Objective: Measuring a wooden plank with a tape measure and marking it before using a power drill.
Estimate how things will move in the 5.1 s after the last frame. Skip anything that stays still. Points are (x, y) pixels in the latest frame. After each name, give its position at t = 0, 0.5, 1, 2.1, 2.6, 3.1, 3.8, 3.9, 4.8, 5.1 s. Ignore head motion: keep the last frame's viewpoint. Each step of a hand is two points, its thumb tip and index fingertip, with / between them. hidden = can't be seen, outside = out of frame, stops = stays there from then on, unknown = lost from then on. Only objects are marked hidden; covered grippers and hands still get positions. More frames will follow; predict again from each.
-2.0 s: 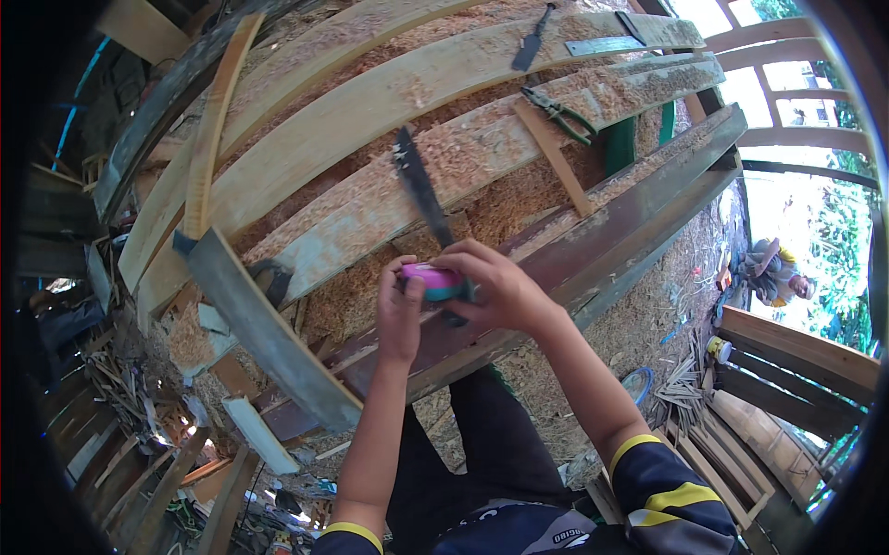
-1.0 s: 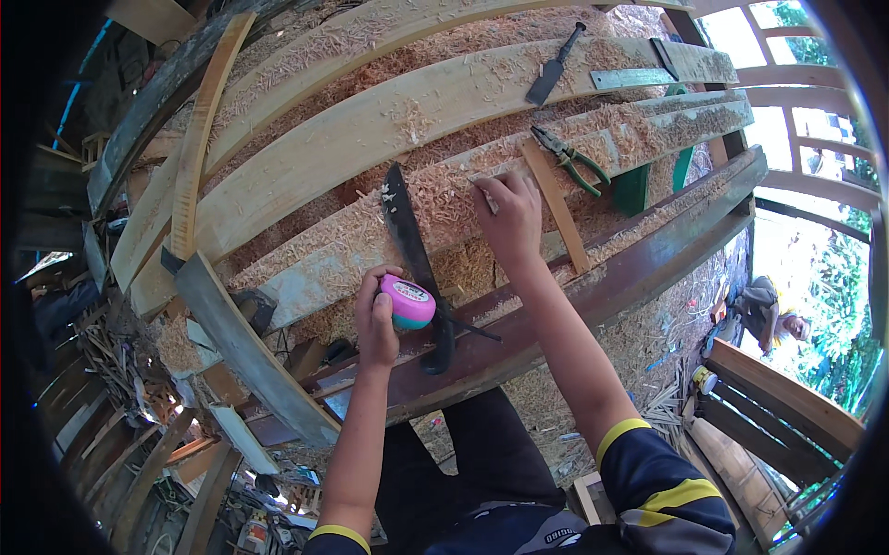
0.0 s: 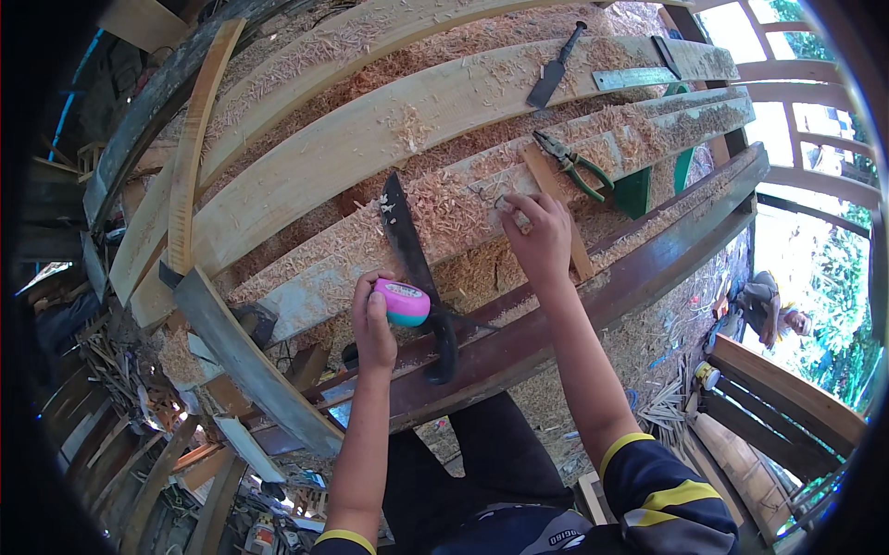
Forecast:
pink and teal tape measure: (401, 302) (409, 305) (360, 390) (333, 451) (349, 412) (368, 414) (359, 416) (359, 416) (356, 425) (350, 429)
small metal nail: (500, 208) (466, 264) (424, 331) hidden hidden hidden hidden hidden hidden hidden
left hand: (375, 290)/(391, 277) (373, 294)/(396, 284) (331, 391)/(343, 369) (316, 445)/(316, 434) (292, 426)/(289, 417) (312, 424)/(307, 421) (315, 427)/(310, 427) (312, 427)/(308, 427) (312, 429)/(340, 427) (308, 436)/(337, 438)
right hand: (509, 211)/(512, 200) (496, 201)/(502, 198) (411, 322)/(402, 318) (344, 463)/(323, 449) (361, 421)/(346, 400) (378, 426)/(363, 407) (366, 432)/(347, 418) (368, 432)/(348, 417) (367, 433)/(347, 419) (362, 434)/(342, 422)

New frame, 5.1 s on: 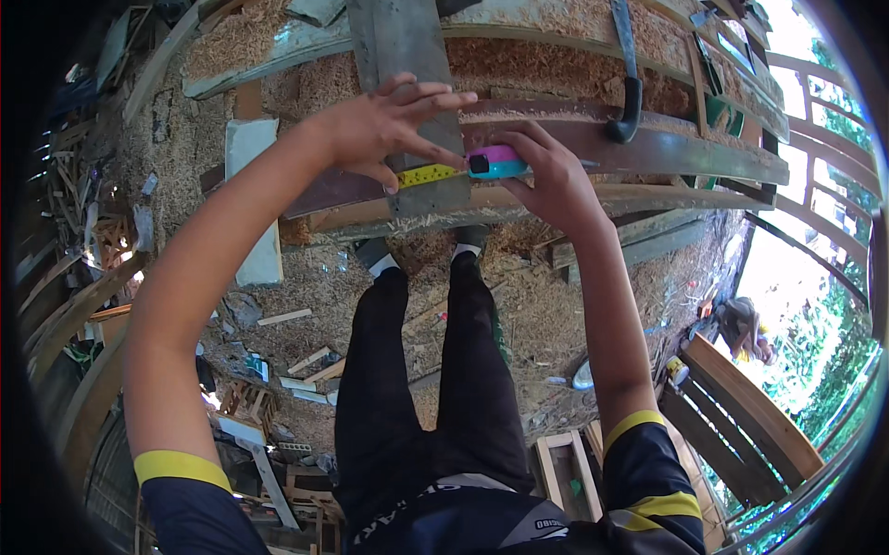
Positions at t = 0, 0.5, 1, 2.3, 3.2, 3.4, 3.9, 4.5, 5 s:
pink and teal tape measure: (496, 162) (504, 165) (510, 160) stops
right hand: (506, 179)/(501, 140) (514, 184)/(516, 133) (494, 213)/(488, 205) (444, 202)/(449, 197) (446, 195)/(448, 188) (445, 194)/(444, 186) (449, 200)/(443, 186) (457, 203)/(444, 187) (462, 211)/(455, 203)

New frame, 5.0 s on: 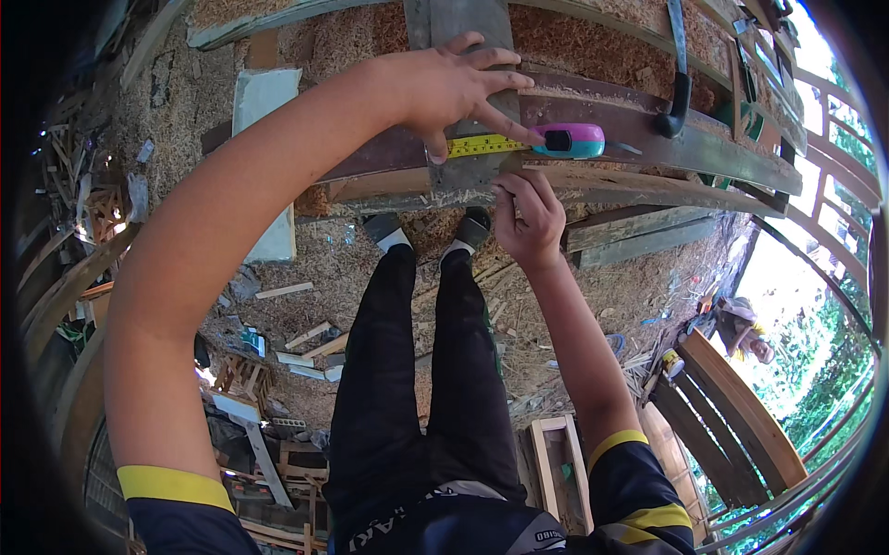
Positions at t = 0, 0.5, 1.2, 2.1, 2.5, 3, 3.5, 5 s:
pink and teal tape measure: (569, 142) (569, 140) hidden (566, 141) (550, 143) (535, 145) (575, 135) (597, 141)
right hand: (502, 187)/(497, 179) (493, 191)/(489, 179) (496, 195)/(491, 186) (586, 150)/(595, 149) (546, 160)/(549, 154) (534, 154)/(551, 148) (590, 102)/(597, 95) (471, 327)/(464, 313)

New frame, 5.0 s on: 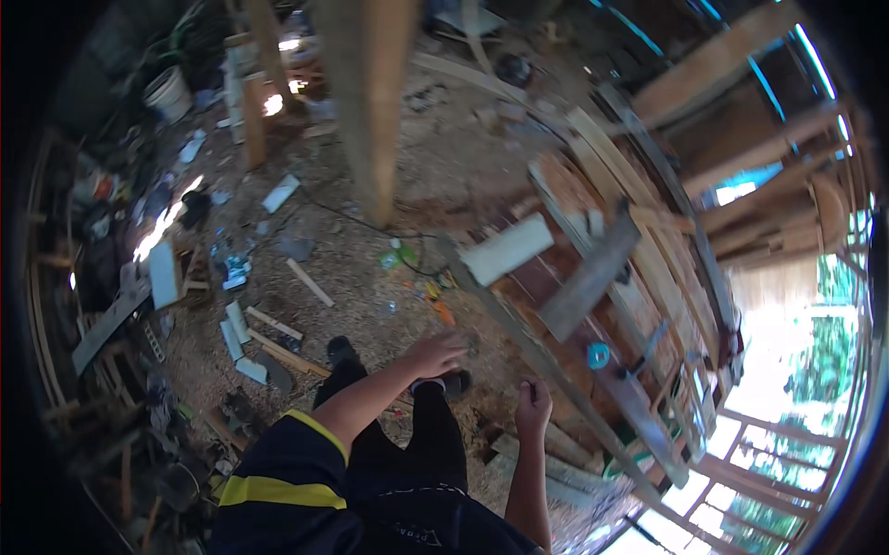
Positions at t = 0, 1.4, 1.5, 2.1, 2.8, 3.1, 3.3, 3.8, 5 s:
left hand: (450, 364)/(458, 347) (255, 96)/(262, 93) (259, 80)/(266, 78) (319, 45)/(318, 51) (493, 40)/(489, 47) (567, 15)/(564, 24) (585, 20)/(583, 28) (601, 57)/(599, 64) (567, 42)/(564, 48)
right hand: (523, 382)/(521, 376) (361, 143)/(378, 149) (363, 139)/(378, 146) (399, 146)/(405, 151) (512, 134)/(511, 137) (579, 100)/(578, 102) (597, 94)/(597, 95) (607, 98)/(607, 103) (581, 93)/(585, 99)

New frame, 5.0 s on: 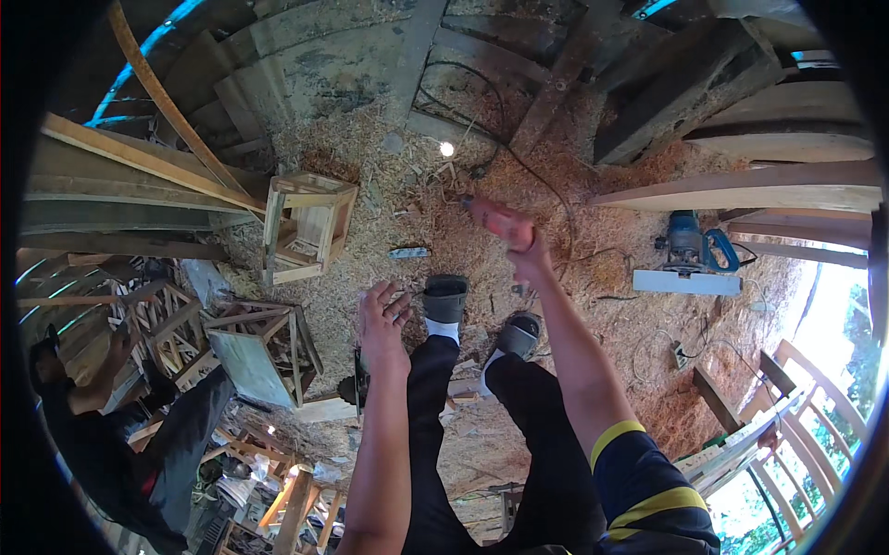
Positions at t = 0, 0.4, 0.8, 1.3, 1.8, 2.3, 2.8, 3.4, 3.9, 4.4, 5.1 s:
red corded power drill: (506, 226) (551, 252) (734, 537) hidden hidden hidden hidden hidden outside outside outside
left hand: (370, 296)/(382, 282) (365, 317)/(379, 307) (539, 501)/(558, 442) unknown
right hand: (506, 249)/(521, 230) (542, 282)/(545, 260) (670, 545)/(676, 506) outside outside unknown

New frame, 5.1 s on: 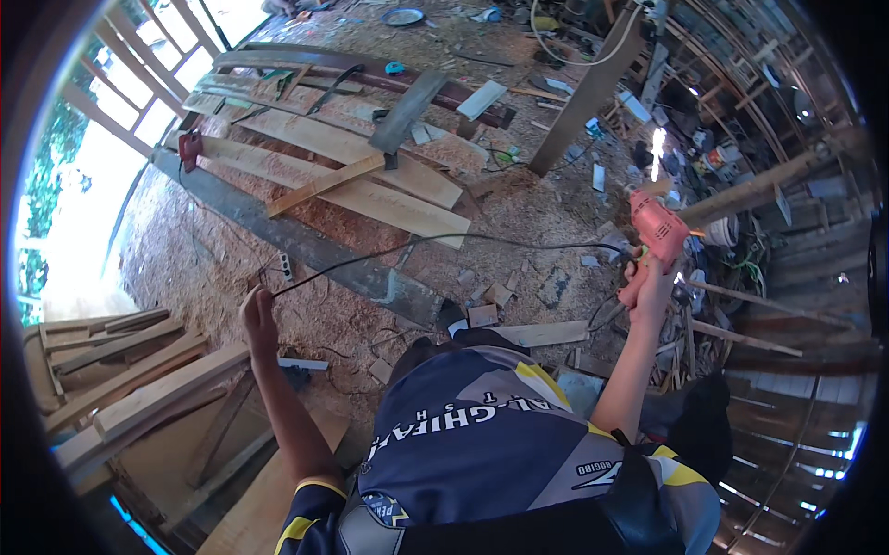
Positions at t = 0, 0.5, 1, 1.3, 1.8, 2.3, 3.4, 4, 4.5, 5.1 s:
red corded power drill: (658, 233) (654, 335) (655, 333) (669, 281) (691, 242) (695, 212) (662, 71) (612, 34) (549, 5) (471, 9)
left hand: (259, 290)/(269, 304) (461, 269)/(465, 269) (517, 274)/(515, 274) (550, 227)/(545, 230) (640, 184)/(636, 185) (650, 166)/(649, 169) (621, 68)/(617, 66) (590, 49)/(586, 48) (551, 33)/(545, 32) (536, 49)/(530, 50)
right hand: (649, 251)/(658, 243) (641, 364)/(656, 352) (642, 356)/(653, 353) (658, 302)/(667, 299) (688, 253)/(692, 256) (693, 220)/(689, 224) (664, 76)/(661, 77) (619, 41)/(620, 44) (562, 11)/(561, 14) (483, 7)/(482, 11)

